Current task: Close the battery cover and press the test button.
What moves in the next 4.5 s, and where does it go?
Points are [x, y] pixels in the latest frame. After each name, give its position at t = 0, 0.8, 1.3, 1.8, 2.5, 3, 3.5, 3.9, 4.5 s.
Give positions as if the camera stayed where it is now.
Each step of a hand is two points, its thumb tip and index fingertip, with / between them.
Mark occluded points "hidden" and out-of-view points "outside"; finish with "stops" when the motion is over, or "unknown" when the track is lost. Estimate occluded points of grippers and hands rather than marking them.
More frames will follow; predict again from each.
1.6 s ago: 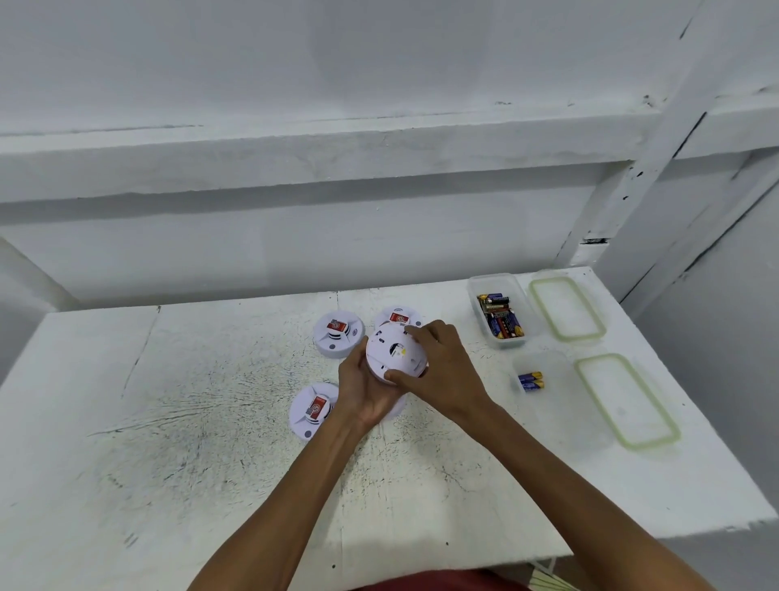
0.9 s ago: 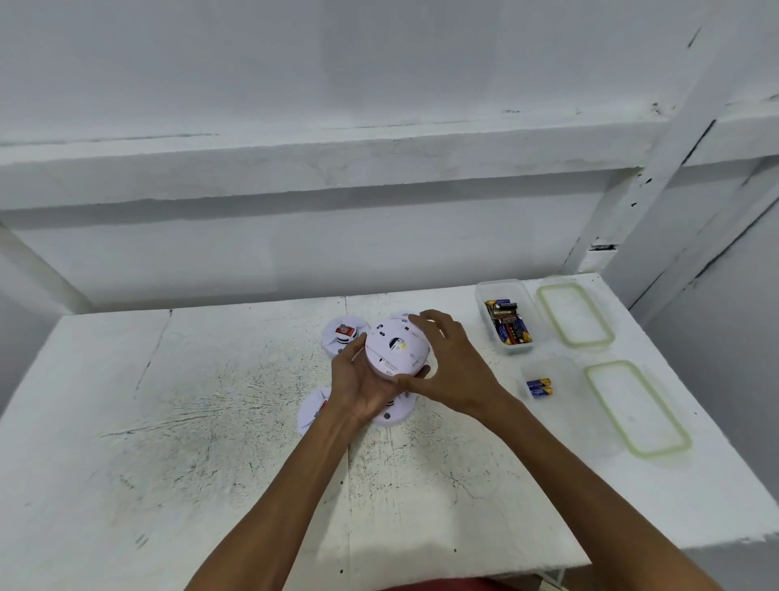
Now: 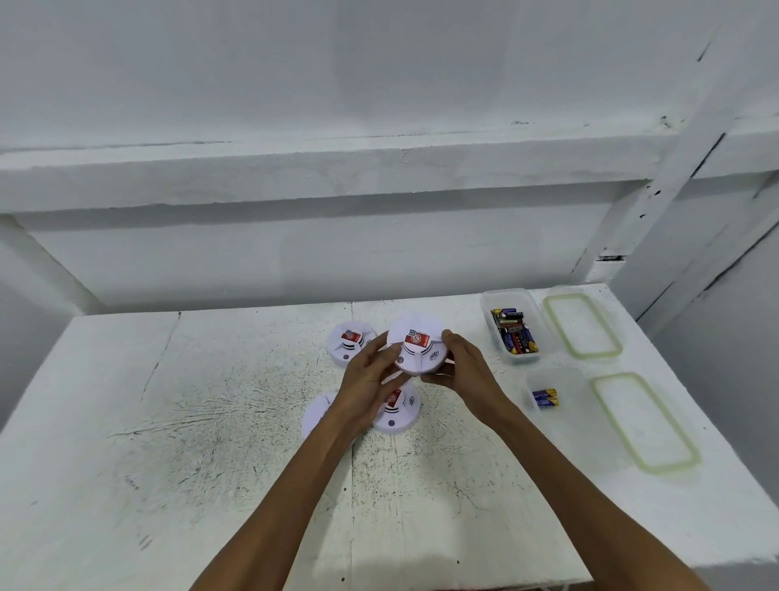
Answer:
white round smoke alarm: [416, 345] [371, 338] [368, 333] stops
left hand: [400, 351]/[399, 341] [363, 358]/[356, 325] [362, 355]/[352, 320] stops
right hand: [444, 336]/[425, 339] [370, 363]/[384, 317] [372, 350]/[383, 309] [378, 348]/[387, 307] stops

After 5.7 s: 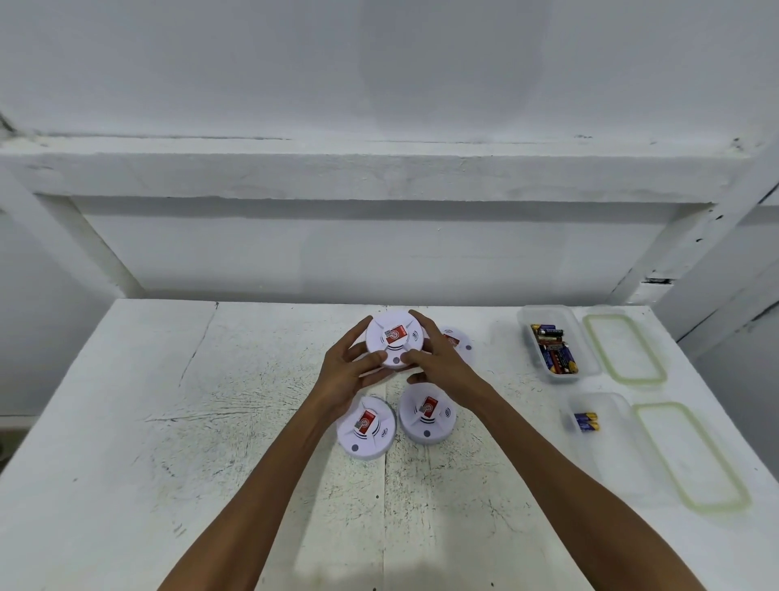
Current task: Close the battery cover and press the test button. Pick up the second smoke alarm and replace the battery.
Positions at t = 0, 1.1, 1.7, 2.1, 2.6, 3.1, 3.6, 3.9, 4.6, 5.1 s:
white round smoke alarm: [394, 338] [326, 344] [330, 341] [323, 343] stops
white round smoke alarm: hidden [391, 343] [391, 343] [386, 345] [394, 321] [432, 336] [428, 342] [420, 346] [422, 347] [431, 352]
left hand: [385, 360]/[375, 324] [318, 352]/[314, 336] [336, 343]/[322, 318] [383, 372]/[372, 334] [394, 354]/[377, 303] [430, 344]/[420, 318] [403, 320]/[436, 330] [388, 323]/[425, 333] [399, 326]/[435, 330] [412, 327]/[437, 331]
right hand: [401, 356]/[405, 316] [326, 345]/[342, 335] [352, 340]/[354, 324] [384, 364]/[400, 319] [400, 351]/[415, 304] [450, 333]/[440, 334] [439, 353]/[442, 324] [415, 366]/[433, 331] [414, 361]/[439, 330] [425, 363]/[451, 330]

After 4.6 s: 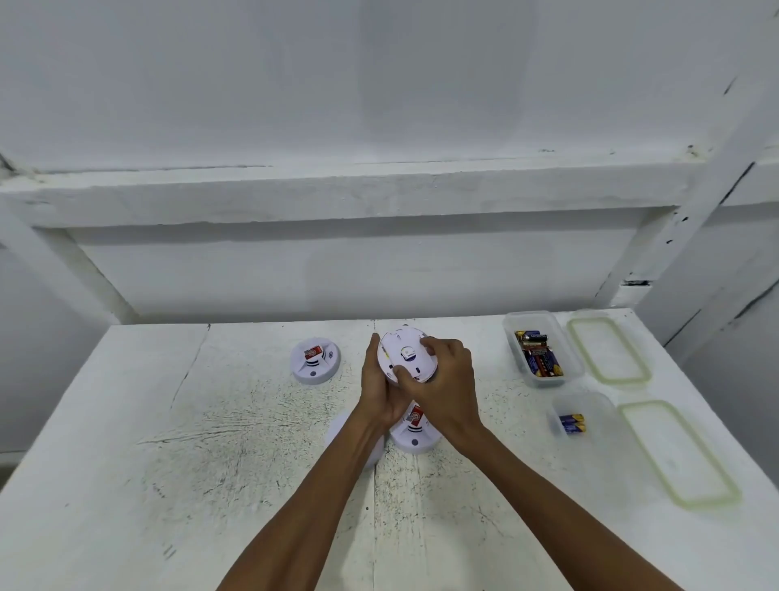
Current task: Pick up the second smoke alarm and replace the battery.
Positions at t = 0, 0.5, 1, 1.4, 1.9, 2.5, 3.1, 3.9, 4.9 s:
white round smoke alarm: [405, 356] [415, 361] [413, 368] [412, 368] [409, 367] [413, 371] [425, 371] [432, 374] [437, 378]
white plastic battery cover plate: [408, 353] [420, 359] [418, 365] [417, 365] [435, 354] [469, 411] [481, 426] stops
blue and yellow AA battery: hidden hidden hidden hidden [411, 379] [422, 382] [435, 378] [449, 372] [453, 376]
blue and yellow AA battery: hidden hidden hidden hidden [407, 373] [418, 374] [429, 372] [441, 372] [445, 376]
left hand: [384, 338]/[420, 340] [397, 338]/[422, 341] [395, 350]/[425, 354] [395, 355]/[423, 355] [390, 351]/[416, 353] [392, 357]/[417, 356] [411, 360]/[421, 360] [427, 362]/[427, 353] [430, 364]/[433, 355]
right hand: [398, 370]/[422, 339] [409, 371]/[433, 339] [407, 372]/[430, 347] [401, 374]/[430, 352] [421, 371]/[449, 353] [455, 423]/[487, 407] [447, 374]/[448, 357] [458, 367]/[453, 359] [448, 363]/[460, 358]

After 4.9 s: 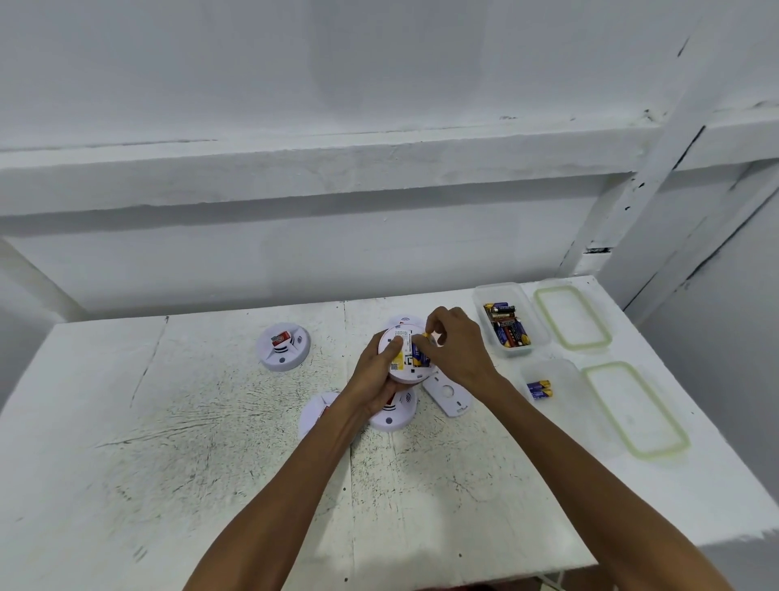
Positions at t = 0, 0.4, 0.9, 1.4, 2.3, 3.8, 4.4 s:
white round smoke alarm: [407, 355] [418, 352] [447, 358] [468, 365] [459, 364] [445, 361] [460, 365]
blue and yellow AA battery: [422, 352] [436, 346] [509, 341] [545, 391] hidden hidden [541, 396]
blue and yellow AA battery: [415, 352] [429, 348] [457, 357] [478, 365] [468, 361] [467, 359] [554, 394]
left hand: [399, 341]/[402, 333] [413, 339]/[417, 331] [442, 347]/[446, 337] [464, 355]/[468, 349] [456, 351]/[459, 345] [439, 350]/[446, 342] [458, 355]/[466, 349]
right hand: [417, 339]/[429, 334] [434, 332]/[438, 328] [517, 329]/[518, 332] [546, 387]/[559, 396] [475, 369]/[477, 359] [471, 365]/[465, 350] [556, 403]/[558, 398]

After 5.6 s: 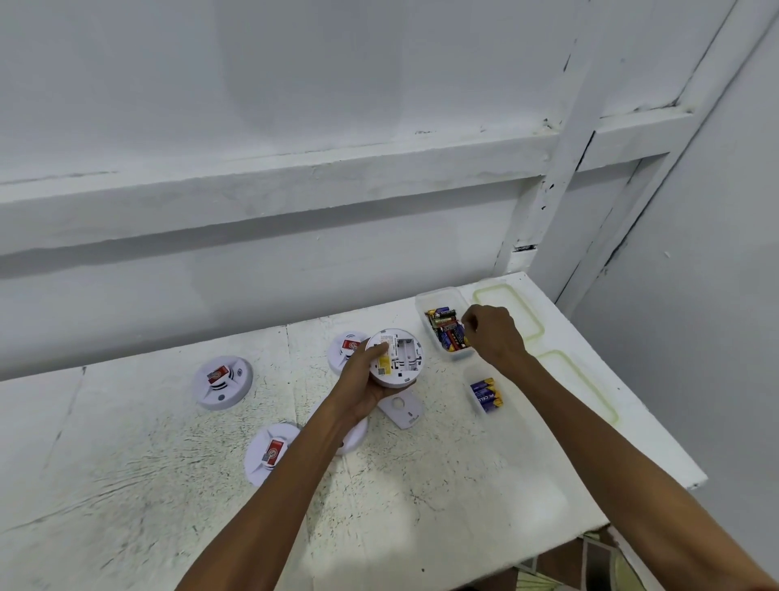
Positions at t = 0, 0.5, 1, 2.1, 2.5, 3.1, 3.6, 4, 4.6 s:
white round smoke alarm: [393, 357] [381, 351] [383, 352] [380, 351] [383, 351] [389, 352] [381, 344] [376, 344] [374, 348]
blue and yellow AA battery: hidden hidden [457, 324] [399, 343] [396, 339] [404, 347] [397, 339] [392, 340] [391, 343]
left hand: [390, 349]/[392, 344] [377, 344]/[379, 336] [379, 347]/[382, 337] [374, 344]/[376, 337] [377, 343]/[382, 335] [382, 343]/[387, 337] [376, 336]/[379, 329] stops
right hand: [473, 324]/[467, 322] [469, 336]/[467, 323] [465, 334]/[463, 327] [394, 333]/[405, 331] [391, 335]/[402, 332] [406, 333]/[409, 341] [451, 341]/[456, 331] [455, 339]/[458, 331] [440, 323]/[454, 333]

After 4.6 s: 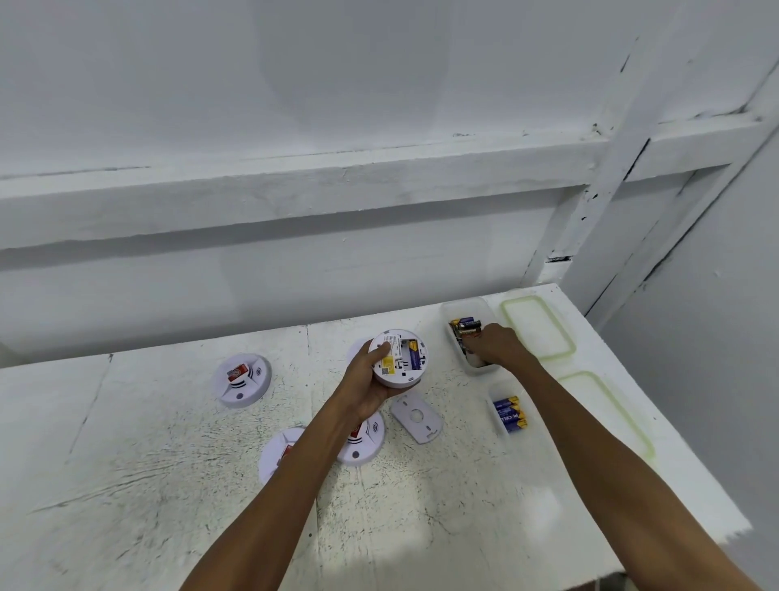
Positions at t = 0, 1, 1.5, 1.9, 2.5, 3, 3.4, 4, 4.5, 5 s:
white round smoke alarm: [397, 358] [401, 357] [396, 346] [394, 350] [384, 348] [365, 357] [364, 358] [374, 361] [378, 367] [380, 367]
white plastic battery cover plate: [416, 416] [416, 416] [416, 416] [416, 416] [416, 416] [408, 409] [409, 382] [381, 355] [376, 366] [382, 367]
blue and yellow AA battery: [414, 355] [417, 349] [413, 337] [411, 345] [402, 345] [382, 353] [380, 354] hidden hidden hidden
blue and yellow AA battery: [469, 341] [409, 354] [404, 341] [404, 347] [394, 345] [374, 355] [371, 354] hidden hidden hidden
left hand: [395, 351]/[398, 342] [395, 349]/[402, 341] [390, 339]/[394, 330] [391, 344]/[392, 333] [397, 350]/[382, 330] [336, 337]/[370, 343] [338, 343]/[365, 345] [349, 341]/[378, 349] stops
right hand: [467, 336]/[480, 347] [413, 370]/[406, 360] [404, 354]/[408, 327] [405, 347]/[407, 333] [408, 341]/[399, 340] [402, 425]/[426, 399] [401, 401]/[424, 375] [374, 374]/[387, 324] [378, 383]/[378, 332] [379, 384]/[382, 332]

